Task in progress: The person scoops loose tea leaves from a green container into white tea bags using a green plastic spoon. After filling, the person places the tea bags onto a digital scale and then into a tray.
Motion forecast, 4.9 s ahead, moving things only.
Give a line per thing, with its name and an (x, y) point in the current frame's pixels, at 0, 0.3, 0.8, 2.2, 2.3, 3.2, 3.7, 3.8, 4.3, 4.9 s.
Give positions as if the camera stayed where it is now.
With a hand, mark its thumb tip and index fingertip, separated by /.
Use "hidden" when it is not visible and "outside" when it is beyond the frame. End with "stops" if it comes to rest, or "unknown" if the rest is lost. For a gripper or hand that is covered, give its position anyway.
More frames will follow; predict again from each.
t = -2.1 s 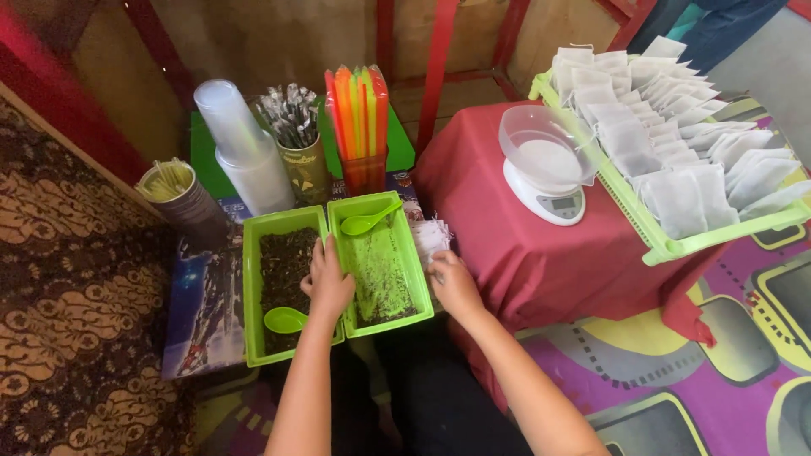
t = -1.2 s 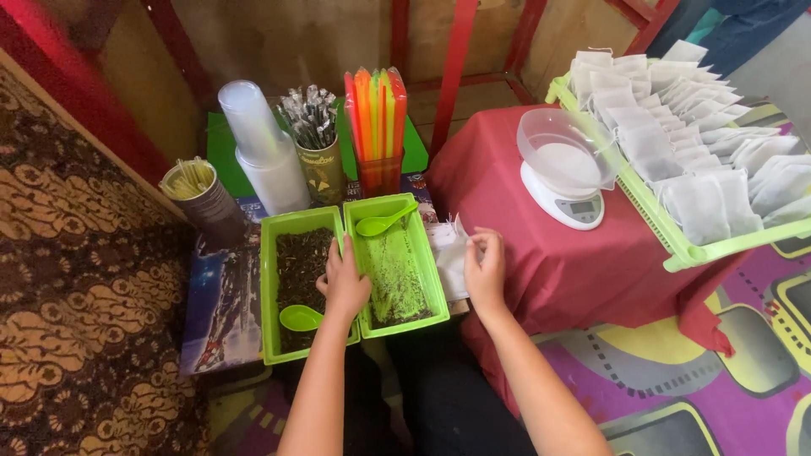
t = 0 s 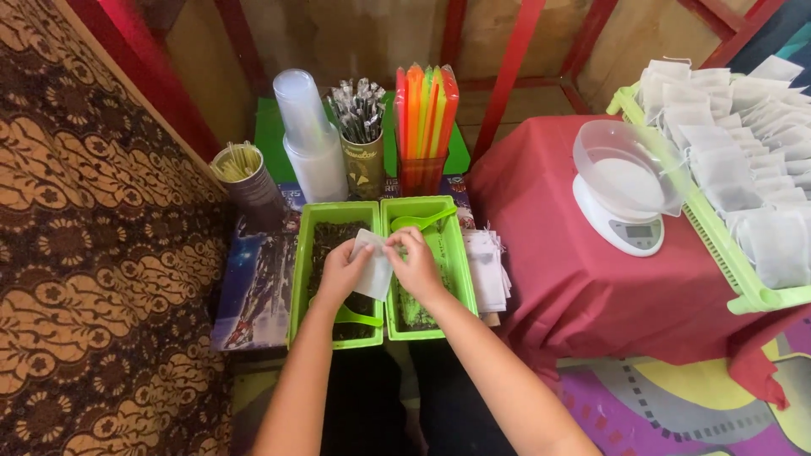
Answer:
white drawstring tea bag: (373, 265) (378, 256) (364, 248) (359, 260) (358, 262) (311, 253) stops
green plastic spoon: (350, 317) (350, 317) (350, 317) (350, 317) (350, 317) (363, 291) (353, 230) (354, 230) (350, 242) (350, 236)
left hand: (370, 246)/(372, 246) (365, 243)/(370, 249) (330, 238)/(316, 236) (361, 288)/(342, 233) (371, 290)/(344, 230) (338, 246)/(300, 222) (336, 252)/(301, 225) (336, 251)/(301, 224) (332, 250)/(298, 224) (328, 248)/(296, 224)
right hand: (385, 247)/(385, 244) (397, 239)/(396, 239) (388, 237)/(388, 237) (389, 267)/(376, 258) (385, 269)/(373, 261) (377, 273)/(377, 269) (365, 247)/(356, 238) (364, 246)/(355, 238) stops

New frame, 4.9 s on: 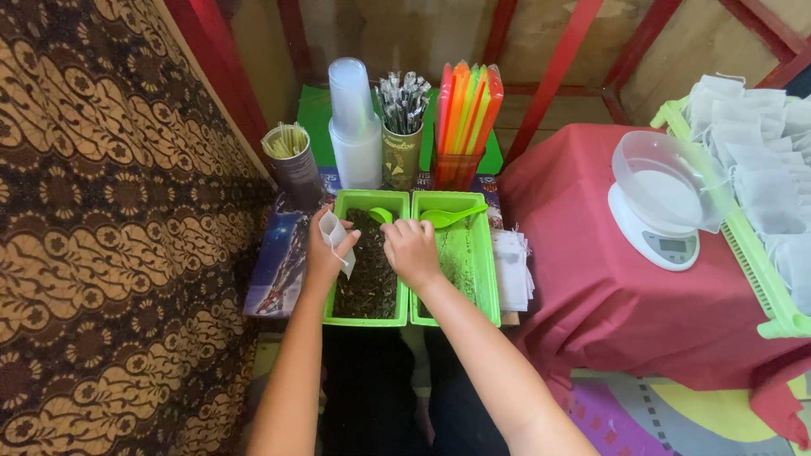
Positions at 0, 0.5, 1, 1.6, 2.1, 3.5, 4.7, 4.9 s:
green plastic spoon: (384, 219) (373, 234) (374, 235) (372, 235) (368, 228) (369, 237) (382, 212) (378, 210)
left hand: (357, 232)/(328, 206) (357, 232)/(328, 207) (357, 233)/(328, 207) (356, 231)/(327, 208) (354, 231)/(327, 208) (351, 232)/(325, 208) (363, 242)/(337, 211) (366, 244)/(343, 213)
right hand: (386, 237)/(381, 230) (377, 242)/(376, 241) (374, 243)/(376, 243) (374, 246)/(375, 245) (377, 239)/(373, 235) (376, 237)/(378, 238) (408, 204)/(400, 206) (409, 196)/(399, 202)

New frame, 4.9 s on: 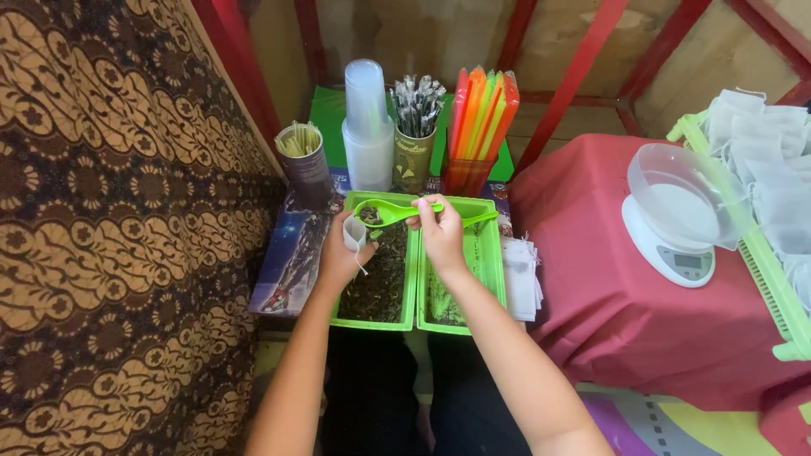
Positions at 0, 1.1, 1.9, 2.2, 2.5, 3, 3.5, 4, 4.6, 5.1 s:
green plastic spoon: (392, 213) (381, 261) (399, 258) (395, 273) (381, 283) (356, 305) (351, 300) (364, 300) (400, 279) (375, 228)
right hand: (421, 200)/(411, 206) (396, 258)/(393, 253) (410, 263)/(405, 258) (403, 284)/(398, 279) (389, 303)/(383, 294) (364, 320)/(360, 312) (361, 316)/(356, 313) (377, 285)/(373, 288) (425, 269)/(414, 268) (395, 239)/(389, 229)

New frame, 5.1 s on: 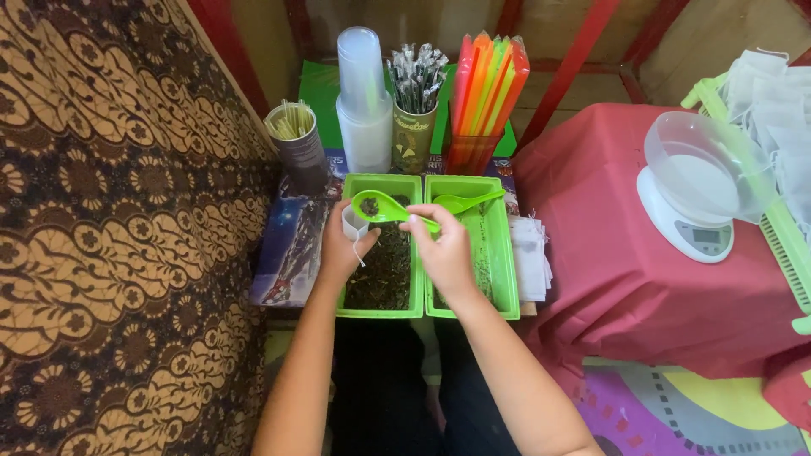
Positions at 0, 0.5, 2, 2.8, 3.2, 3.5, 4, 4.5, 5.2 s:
white drawstring tea bag: (354, 224) (356, 224) (361, 219) (361, 219) (365, 221) stops
green plastic spoon: (392, 210) (391, 219) (404, 284) (408, 279) (408, 274) (415, 270) (429, 215) (404, 201) (433, 224)
left hand: (380, 232)/(359, 202) (379, 232)/(361, 202) (386, 229)/(365, 199) (388, 231)/(367, 199) stops
right hand: (413, 221)/(406, 211) (411, 245)/(401, 234) (414, 298)/(407, 292) (428, 274)/(420, 271) (432, 268)/(420, 266) (441, 260)/(433, 260) (461, 209)/(450, 209) (418, 223)/(415, 209) (454, 243)/(448, 234)

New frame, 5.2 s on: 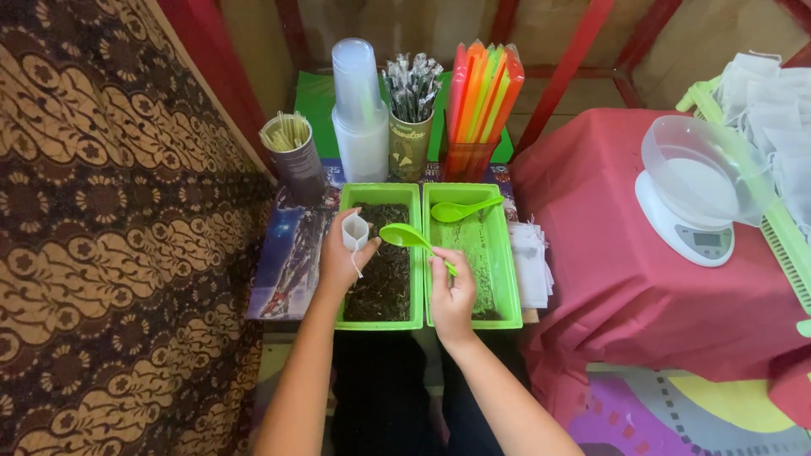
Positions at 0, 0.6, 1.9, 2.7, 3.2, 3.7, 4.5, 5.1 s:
green plastic spoon: (413, 239) (390, 276) (383, 279) (376, 287) (375, 286) (374, 287) (382, 279) (371, 216)
left hand: (378, 246)/(358, 213) (377, 243)/(359, 213) (373, 240)/(358, 212) (368, 240)/(354, 212) (365, 241)/(353, 212) (362, 240)/(349, 213) (365, 244)/(352, 216) (376, 245)/(351, 219)
right hand: (435, 259)/(429, 250) (399, 273)/(392, 269) (399, 262)/(392, 266) (388, 268)/(384, 273) (395, 264)/(388, 268) (398, 263)/(390, 267) (414, 260)/(401, 264) (395, 219)/(387, 213)

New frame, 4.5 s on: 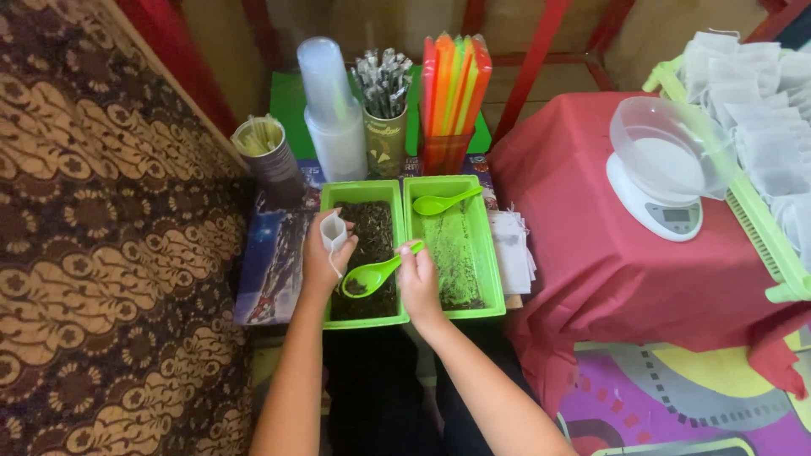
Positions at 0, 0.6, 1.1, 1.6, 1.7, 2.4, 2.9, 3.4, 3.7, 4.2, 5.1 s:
white drawstring tea bag: (333, 233) (340, 236) (335, 233) (334, 232) (335, 234) (374, 269) (410, 256) (425, 261) (426, 267) (422, 278) (434, 301)
green plastic spoon: (376, 272) (359, 211) (369, 220) (369, 273) (371, 274) stops
left hand: (355, 240)/(339, 213) (366, 240)/(338, 216) (357, 240)/(339, 213) (354, 233)/(340, 207) (353, 233)/(340, 207) (384, 261)/(387, 229) (437, 284)/(417, 261) (433, 293)/(405, 255) (438, 297)/(415, 269) (431, 305)/(419, 292) (436, 317)/(412, 285)
right hand: (405, 251)/(394, 256) (386, 212)/(377, 207) (395, 235)/(387, 223) (380, 275)/(381, 269) (379, 277)/(380, 273) (395, 281)/(397, 261) (431, 271)/(435, 266) (427, 284)/(433, 266) (434, 298)/(435, 278) (439, 293)/(436, 290) (437, 312)/(441, 294)

